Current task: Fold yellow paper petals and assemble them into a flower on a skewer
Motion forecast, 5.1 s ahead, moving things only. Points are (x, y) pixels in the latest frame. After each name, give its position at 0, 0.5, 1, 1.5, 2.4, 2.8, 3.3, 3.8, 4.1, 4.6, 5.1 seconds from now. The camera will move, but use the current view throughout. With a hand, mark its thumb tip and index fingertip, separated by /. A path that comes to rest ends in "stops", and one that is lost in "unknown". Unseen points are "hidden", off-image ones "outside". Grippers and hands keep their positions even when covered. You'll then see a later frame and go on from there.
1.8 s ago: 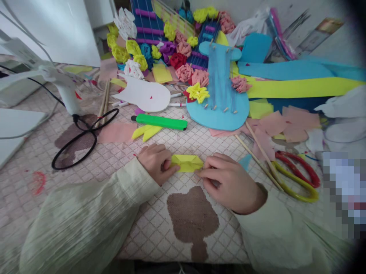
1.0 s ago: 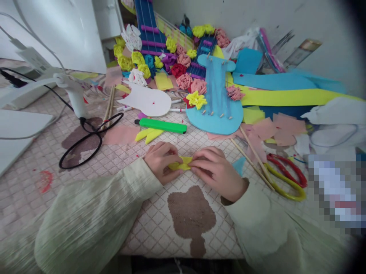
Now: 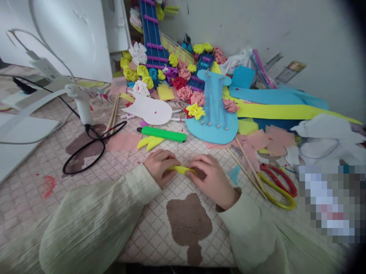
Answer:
folded yellow paper petal: (181, 169) (185, 173) (188, 169) (188, 170) (197, 158) (172, 166) (167, 164) (165, 151) (164, 154) (161, 156) (159, 162)
green utility knife: (163, 134) (163, 134) (163, 134) (163, 134) (163, 134) (163, 134) (167, 135) (163, 131) (163, 132) (157, 124) (160, 138)
left hand: (176, 170)/(181, 164) (179, 173)/(183, 171) (182, 172)/(185, 171) (182, 166)/(182, 173) (156, 148)/(157, 143) (156, 141)/(157, 138) (162, 138)/(170, 132) (156, 135)/(164, 128) (155, 134)/(163, 128) (149, 130)/(157, 120) (152, 139)/(162, 134)
right hand: (189, 171)/(188, 170) (187, 177)/(186, 172) (189, 171)/(184, 171) (195, 164)/(190, 163) (193, 145)/(190, 150) (171, 153)/(172, 154) (170, 152)/(173, 157) (170, 140)/(171, 139) (173, 144)/(176, 133) (164, 144)/(161, 140) (162, 148)/(165, 139)

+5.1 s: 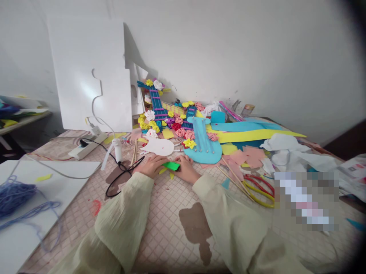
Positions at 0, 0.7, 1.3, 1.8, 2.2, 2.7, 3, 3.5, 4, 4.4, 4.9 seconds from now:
yellow paper square: hidden hidden (228, 150) (233, 141) (193, 168) (184, 182) (185, 181) (185, 179) (189, 182) (190, 184) (188, 187)
left hand: (164, 166)/(170, 162) (164, 168)/(170, 165) (164, 168)/(170, 163) (164, 164)/(169, 161) (189, 182)/(193, 171) (182, 179)/(181, 182) (185, 177)/(181, 180) (181, 172)/(181, 178) (188, 183)/(188, 187) (192, 186)/(193, 193) (191, 184)/(194, 192)
right hand: (171, 172)/(172, 166) (169, 176)/(170, 165) (228, 153)/(228, 151) (239, 136)/(238, 138) (198, 160)/(195, 160) (197, 174)/(190, 167) (197, 178)/(190, 175) (195, 175)/(195, 177) (193, 174)/(192, 173) (193, 174)/(193, 177) (192, 177)/(192, 180)

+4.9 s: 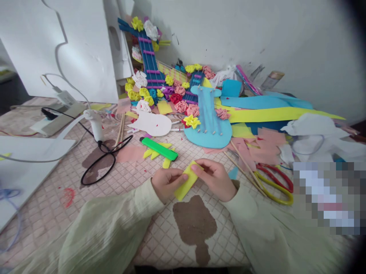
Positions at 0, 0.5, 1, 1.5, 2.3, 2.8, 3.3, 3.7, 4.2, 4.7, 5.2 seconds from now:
yellow paper square: (186, 180) (188, 182) (185, 189) (185, 181) (186, 180) (184, 176) (184, 173) (183, 172) (177, 179) (174, 175) (182, 166)
left hand: (190, 177)/(193, 186) (190, 178)/(193, 187) (189, 177)/(189, 182) (186, 172)/(186, 176) (184, 170)/(185, 173) (182, 167)/(183, 169) (180, 165)/(180, 167) (183, 166)/(182, 166) (183, 166)/(182, 169) (171, 155)/(170, 158) (170, 156)/(169, 158)
right hand: (193, 167)/(192, 170) (194, 167)/(192, 170) (191, 172)/(190, 174) (193, 168)/(191, 171) (191, 172)/(189, 172) (188, 175)/(185, 177) (187, 177)/(184, 181) (185, 182)/(184, 185) (182, 188)/(183, 192) (183, 185)/(186, 189) (200, 163)/(199, 165)

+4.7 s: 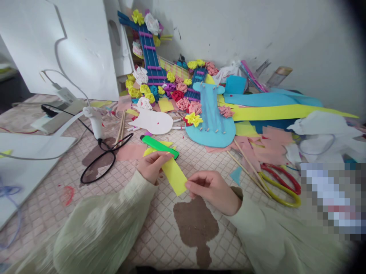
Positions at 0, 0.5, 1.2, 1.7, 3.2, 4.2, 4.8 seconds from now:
yellow paper square: (174, 175) (184, 166) (183, 161) (189, 175) (183, 185) (185, 188) (185, 189)
left hand: (172, 154)/(171, 158) (171, 155)/(170, 157) (170, 155)/(168, 157) (194, 183)/(193, 165) (190, 175)/(188, 183) (192, 182)/(189, 187) (193, 184)/(190, 187)
right hand: (184, 186)/(187, 190) (203, 163)/(201, 165) (197, 168)/(195, 171) (200, 168)/(201, 175) (196, 176)/(194, 179) (192, 174)/(190, 175) (192, 173)/(191, 174)

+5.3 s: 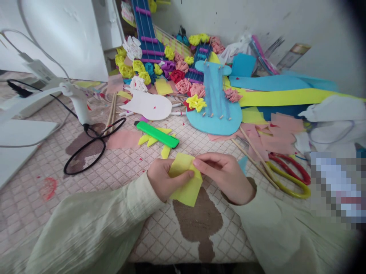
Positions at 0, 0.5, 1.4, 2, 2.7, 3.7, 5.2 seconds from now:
yellow paper square: (185, 180) (186, 180) (183, 174) (181, 172) (190, 182) (189, 191) (189, 191)
left hand: (194, 174)/(189, 178) (194, 173)/(189, 178) (192, 166)/(185, 171) (189, 162)/(183, 169) (196, 167)/(191, 170) (185, 174)/(187, 174) (184, 174)/(189, 171)
right hand: (194, 165)/(192, 165) (194, 164)/(193, 163) (195, 164)/(192, 165) (195, 164)/(193, 167) (197, 162)/(194, 164) (196, 174)/(192, 175) (196, 173)/(193, 176)

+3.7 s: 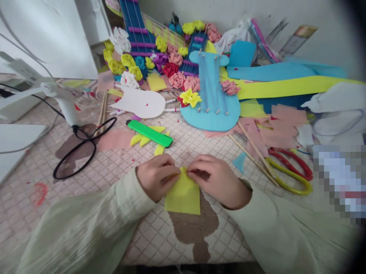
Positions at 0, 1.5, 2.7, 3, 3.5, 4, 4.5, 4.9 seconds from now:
left hand: (178, 175)/(182, 174) (178, 174)/(183, 171) (179, 175)/(181, 176) (179, 176)/(179, 176) (176, 180)/(167, 183) (175, 186)/(159, 189) (175, 173)/(179, 164) (177, 174)/(179, 156)
right hand: (191, 173)/(187, 175) (191, 173)/(188, 176) (190, 174)/(180, 170) (189, 174)/(179, 170) (188, 173)/(179, 169) (188, 172)/(178, 165) (181, 177)/(177, 170) (190, 171)/(187, 169)

